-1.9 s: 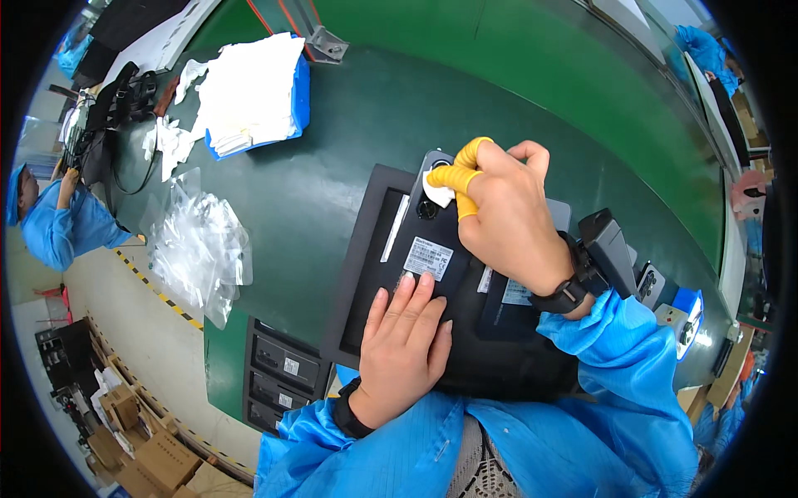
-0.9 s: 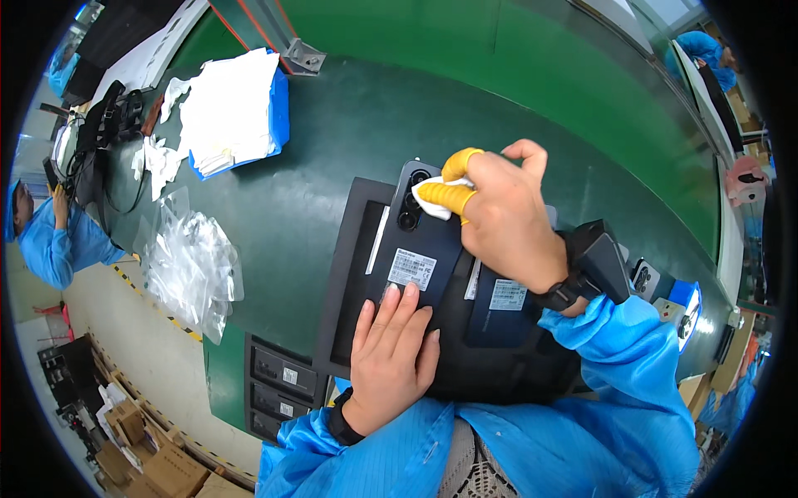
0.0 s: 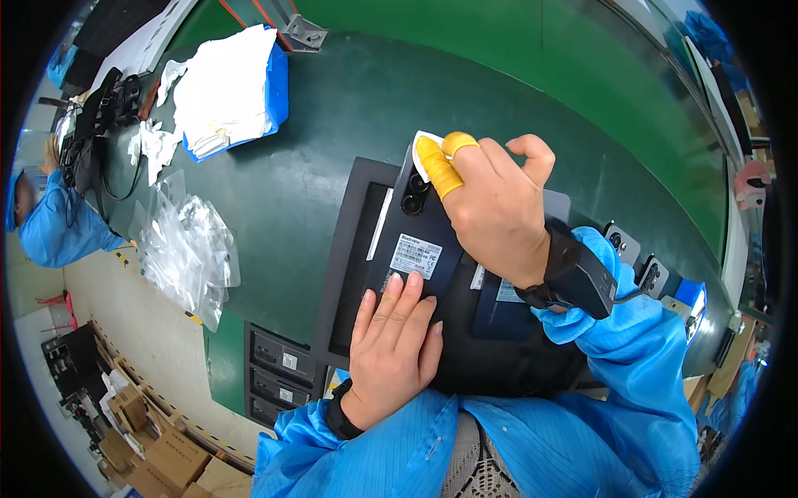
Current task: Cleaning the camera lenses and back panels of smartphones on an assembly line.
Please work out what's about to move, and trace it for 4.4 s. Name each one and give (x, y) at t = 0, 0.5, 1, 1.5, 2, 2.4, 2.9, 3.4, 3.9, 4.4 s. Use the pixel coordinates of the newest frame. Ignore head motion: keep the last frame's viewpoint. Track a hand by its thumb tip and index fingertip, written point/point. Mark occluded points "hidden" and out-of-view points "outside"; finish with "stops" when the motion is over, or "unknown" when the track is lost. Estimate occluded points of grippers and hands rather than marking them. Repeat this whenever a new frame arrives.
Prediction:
white cleaning wipe: (423, 149) (444, 169) (476, 211) (448, 202) (414, 190) (446, 194) (439, 178) (442, 170) (426, 149) (415, 135)
right hand: (445, 180)/(448, 170) (466, 210)/(467, 210) (493, 231)/(492, 222) (477, 224)/(463, 203) (453, 211)/(436, 191) (479, 212)/(459, 193) (456, 194)/(462, 193) (454, 181)/(452, 173) (437, 177)/(435, 164) (452, 132)/(414, 123)

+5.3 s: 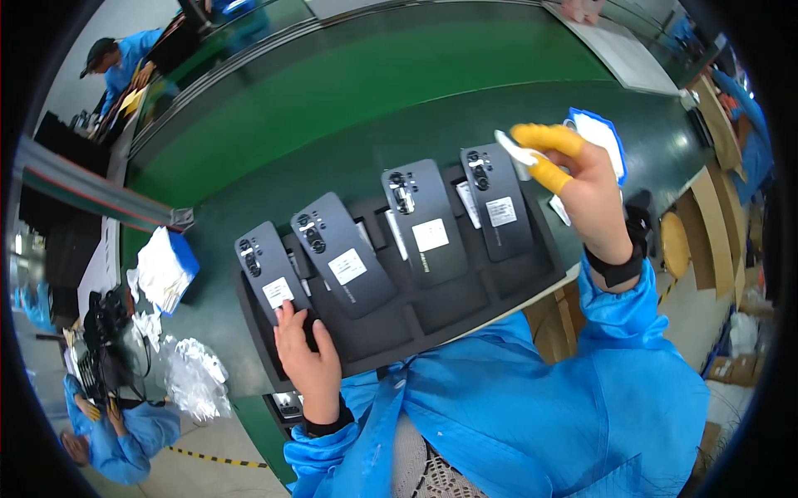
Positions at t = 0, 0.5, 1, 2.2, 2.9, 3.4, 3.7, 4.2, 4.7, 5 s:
white cleaning wipe: (515, 149) (574, 213) stops
black foam tray: (401, 284) (397, 278) (406, 280) (403, 286) (361, 225) (351, 235) (340, 232) (339, 242) (328, 247) (328, 247)
dark blue smartphone: (271, 274) (253, 277) (253, 277) (253, 277) (253, 277) (253, 277) (253, 277) (253, 277) (222, 292) (224, 281)
dark blue smartphone: (342, 254) (342, 254) (342, 254) (342, 254) (342, 254) (342, 254) (342, 254) (342, 254) (262, 246) (240, 278)
dark gray smartphone: (425, 223) (425, 223) (425, 223) (425, 223) (425, 223) (425, 223) (425, 223) (358, 191) (357, 212) (357, 212)
left hand: (315, 326)/(303, 312) (274, 341)/(269, 333) (254, 327)/(264, 331) (267, 343)/(272, 359) (243, 293)/(244, 300) (232, 314)/(239, 321) (218, 301)/(234, 307) (250, 304)/(210, 298) (312, 291)/(259, 265) (308, 266)/(258, 241)
right hand: (529, 165)/(516, 134) (596, 227)/(587, 205) (546, 224)/(555, 210) (554, 212)/(552, 195) (501, 136)/(500, 117) (494, 138)/(493, 124) (480, 131)/(478, 115) (361, 240)/(347, 186) (333, 272)/(306, 212) (337, 261)/(306, 195)

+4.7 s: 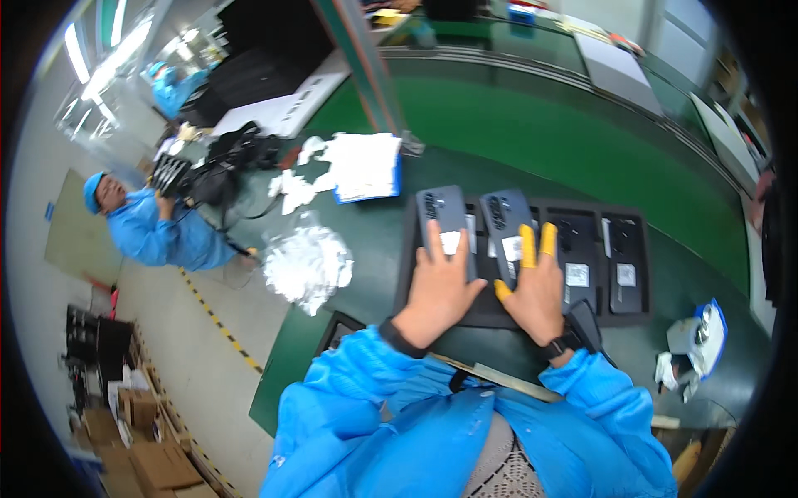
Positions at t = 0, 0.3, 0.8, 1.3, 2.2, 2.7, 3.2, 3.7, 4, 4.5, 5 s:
black foam tray: (530, 264) (530, 264) (530, 264) (530, 264) (622, 172) (669, 209) stops
dark blue smartphone: (445, 230) (439, 224) (444, 248) (425, 265) (575, 141) stops
dark blue smartphone: (511, 230) (492, 248) (698, 207) stops
left hand: (478, 285)/(458, 233) (486, 265)/(469, 216) (471, 293)/(465, 234) (455, 290)/(444, 254) (433, 303)/(422, 287) stops
right hand: (504, 284)/(527, 229) (517, 280)/(540, 219) (523, 308)/(544, 248) (500, 319)/(518, 276) (608, 191)/(611, 175) (501, 365)/(497, 354) stops

